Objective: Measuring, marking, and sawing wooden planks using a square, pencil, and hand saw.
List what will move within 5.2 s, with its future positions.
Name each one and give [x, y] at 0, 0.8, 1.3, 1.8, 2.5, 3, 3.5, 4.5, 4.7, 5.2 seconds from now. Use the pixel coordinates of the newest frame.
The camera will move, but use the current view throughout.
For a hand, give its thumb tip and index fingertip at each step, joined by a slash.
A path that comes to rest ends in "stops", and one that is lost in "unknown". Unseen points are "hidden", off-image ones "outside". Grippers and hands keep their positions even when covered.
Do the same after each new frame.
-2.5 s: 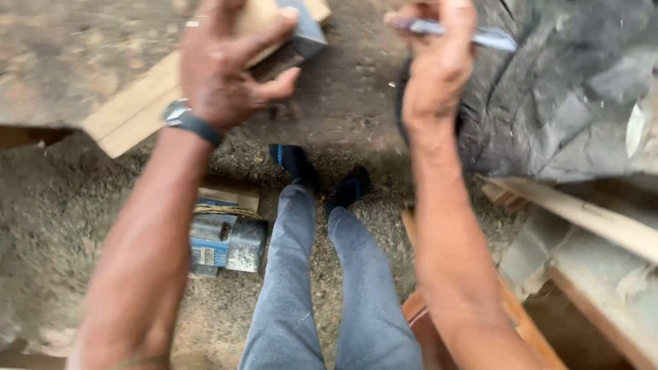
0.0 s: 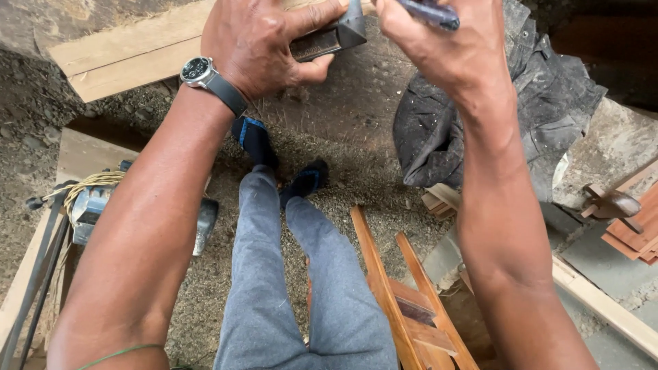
steel try square: [347, 25] outside outside outside [48, 29] [54, 49] [49, 56] [9, 3] outside outside
dark marking pen: [424, 11] outside outside outside [195, 18] [198, 7] outside [184, 25] [181, 35] [179, 34]
pale tapered wooden plank: [175, 62] [233, 53] [279, 43] [245, 29] [219, 2] outside outside [214, 5] [216, 26] [219, 38]
pale tapered wooden plank: [170, 29] [219, 26] [261, 21] outside outside outside outside outside [191, 1] [196, 10]
left hand: [321, 60]/[331, 13] [321, 50]/[324, 2] [159, 88]/[139, 70] [169, 165]/[167, 152] [144, 102]/[155, 85] [140, 97]/[153, 94] [137, 101]/[145, 90] [119, 93]/[139, 92] [118, 91]/[133, 92] [123, 93]/[134, 90]
right hand: [387, 3]/[401, 18] [354, 21]/outside [335, 19]/outside [267, 66]/outside [218, 59]/[175, 9] [216, 47]/[185, 2] [223, 37]/outside [210, 63]/[154, 7] [201, 67]/[149, 8] [201, 64]/[144, 4]

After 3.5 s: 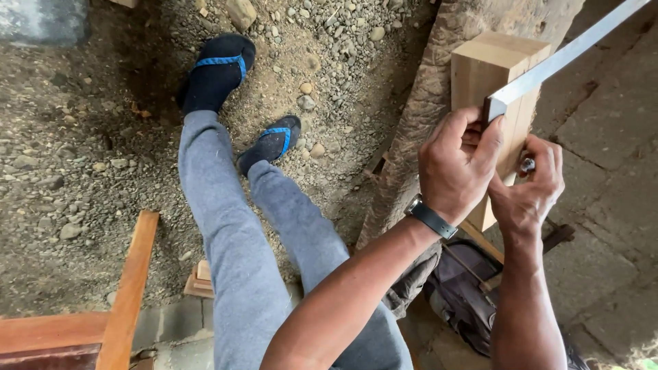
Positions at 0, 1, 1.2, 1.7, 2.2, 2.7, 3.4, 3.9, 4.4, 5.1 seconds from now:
steel try square: [555, 62] [583, 54] [577, 56] [560, 57] [553, 56] [534, 62] [509, 83] [539, 64] [558, 173] [435, 210]
dark marking pen: [527, 164] [528, 162] [528, 164] [529, 162] [539, 161] outside [645, 60] outside [514, 272] [531, 166]
pale tapered wooden plank: [501, 134] [479, 130] [469, 134] [461, 136] [465, 138] [470, 154] [470, 154] [470, 154] [470, 154] [465, 160]
pale tapered wooden plank: [524, 118] [501, 122] [492, 122] [487, 126] [490, 127] [496, 148] [496, 148] [496, 148] [496, 148] [508, 153]
left hand: [497, 128]/[485, 119] [516, 122]/[492, 121] [519, 123]/[498, 120] [511, 122]/[495, 117] [503, 123]/[484, 121] [504, 122]/[481, 122] [508, 123]/[484, 124] [505, 125]/[483, 128] [611, 320]/[584, 220] [453, 360]/[417, 327]
right hand: [485, 159]/[518, 148] [492, 169]/[541, 143] [501, 171]/[546, 144] [504, 172]/[549, 141] [510, 176]/[556, 143] outside [622, 67]/[606, 66] outside [505, 278]/[515, 266] [521, 185]/[549, 153]

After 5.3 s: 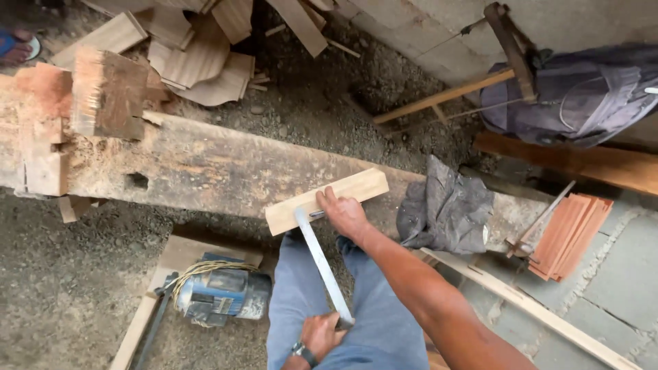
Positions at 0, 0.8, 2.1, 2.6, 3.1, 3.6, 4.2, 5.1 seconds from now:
steel try square: [325, 272] [248, 301] [307, 217] [307, 217] [305, 213] [307, 211] [286, 243] [284, 245]
dark marking pen: [317, 214] [253, 198] [328, 146] [340, 184] [343, 193] [346, 201] [324, 214] [322, 216]
pale tapered wooden plank: [325, 207] [257, 189] [255, 187] [299, 245] [325, 264] [330, 281] [324, 276] [319, 270]
pale tapered wooden plank: [325, 193] [254, 178] [275, 166] stops
left hand: [347, 331]/[336, 328] [315, 327]/[304, 323] [209, 234]/[189, 245] [280, 303]/[279, 306] [341, 324]/[327, 322] [346, 252]/[309, 260] [320, 247]/[302, 248] [335, 242]/[312, 237]
right hand: [334, 211]/[321, 192] [263, 210]/[252, 189] [320, 164]/[315, 157] [340, 205]/[323, 193] [341, 219]/[330, 204] [349, 208]/[341, 196] [325, 229]/[316, 220] [320, 233]/[320, 229]

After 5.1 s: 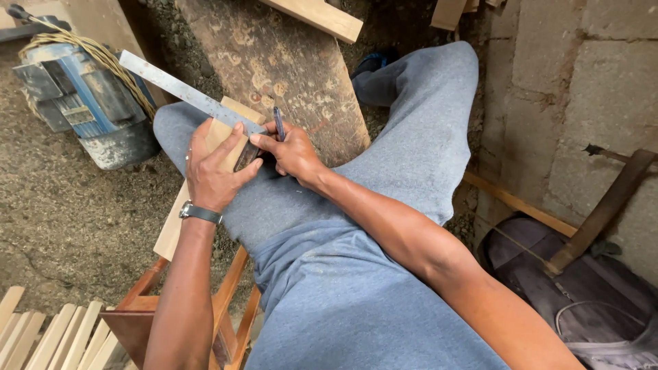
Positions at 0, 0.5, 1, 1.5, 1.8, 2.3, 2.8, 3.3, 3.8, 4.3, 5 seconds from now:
steel try square: [200, 101] [200, 98] [201, 99] [200, 97] [192, 94] [187, 92] [190, 94] [194, 95] [197, 94] [196, 80] [182, 77]
dark marking pen: [279, 124] [281, 121] [280, 122] [277, 122] [310, 99] [247, 91] [241, 94] [289, 118] [278, 116] [301, 116] [281, 112]
pale tapered wooden plank: [206, 175] [206, 174] [207, 174] [210, 169] [199, 184] [191, 199] [191, 201] [193, 197] [198, 188] [210, 194] [225, 165]
left hand: [258, 165]/[240, 127] [258, 164]/[241, 124] [259, 163]/[242, 125] [259, 162]/[242, 123] [258, 161]/[238, 124] [257, 167]/[239, 128] [257, 165]/[240, 128] [257, 164]/[239, 126] [233, 150]/[191, 114] [251, 145]/[229, 134] [264, 140]/[246, 109]
right hand: [253, 137]/[259, 135] [253, 138]/[259, 138] [252, 139]/[259, 137] [253, 135]/[261, 134] [286, 88]/[277, 100] [218, 95]/[227, 95] [219, 103]/[224, 101] [266, 127]/[276, 127] [262, 127]/[266, 139] [277, 122]/[284, 134] [258, 117]/[267, 132]

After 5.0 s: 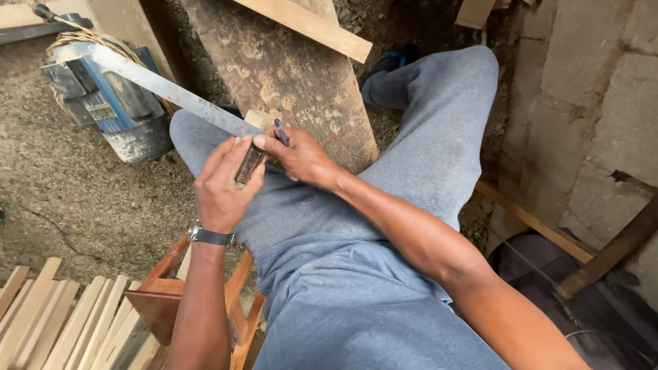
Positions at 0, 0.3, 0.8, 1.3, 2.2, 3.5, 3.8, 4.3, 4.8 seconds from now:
steel try square: [185, 99] [188, 96] [188, 98] [183, 97] [175, 111] [256, 55] [303, 78] [270, 114] [272, 223]
dark marking pen: [282, 134] [284, 133] [282, 135] [311, 113] [311, 114] [380, 171] [397, 178] [389, 202] hidden
pale tapered wooden plank: [223, 190] [225, 188] [225, 188] [220, 193] [210, 216] [77, 239] [199, 210] [184, 192] [197, 175]
left hand: [263, 164]/[244, 136] [264, 165]/[252, 135] [266, 162]/[252, 134] [263, 166]/[249, 138] [259, 171]/[242, 144] [154, 256]/[69, 251] [218, 207]/[181, 193] [230, 177]/[189, 150] [236, 173]/[192, 134]
right hand: [258, 140]/[268, 153] [262, 139]/[269, 154] [262, 140]/[260, 147] [301, 88]/[290, 101] [279, 121]/[290, 133] [343, 160]/[339, 165] [362, 170]/[358, 174] [355, 196]/[354, 172] [290, 229]/[290, 208]

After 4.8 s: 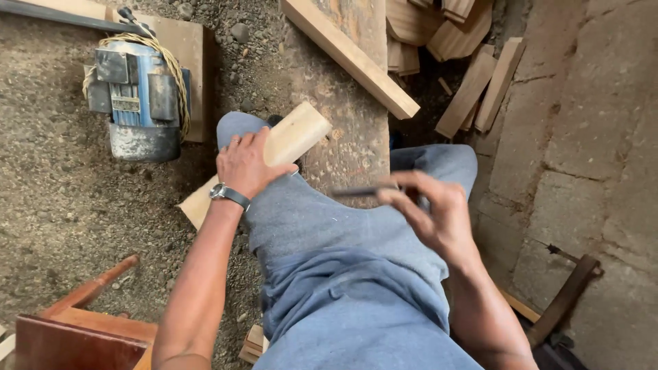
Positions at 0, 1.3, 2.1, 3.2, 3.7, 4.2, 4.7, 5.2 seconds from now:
steel try square: [365, 191] [296, 162] [266, 188] [269, 184] [271, 138] [280, 138] [269, 138] [269, 137]
dark marking pen: hidden [338, 120] [283, 158] [294, 162] [305, 115] [329, 130] [315, 128] [316, 128]
pale tapered wooden plank: [255, 164] [250, 170] [216, 232] [221, 240] [224, 197] [236, 197] [230, 190] [232, 182]
left hand: [291, 172]/[265, 130] [234, 124]/[236, 113] [217, 193]/[204, 188] [218, 179]/[211, 181] [224, 137]/[208, 126] [221, 147]/[206, 133] [221, 151]/[205, 139] [219, 149]/[204, 139]
right hand: [383, 196]/[384, 181] [312, 138]/[317, 121] [270, 184]/[262, 160] [272, 176]/[274, 156] [283, 130]/[287, 119] [313, 148]/[324, 139] [302, 146]/[307, 148] [303, 147]/[308, 149]

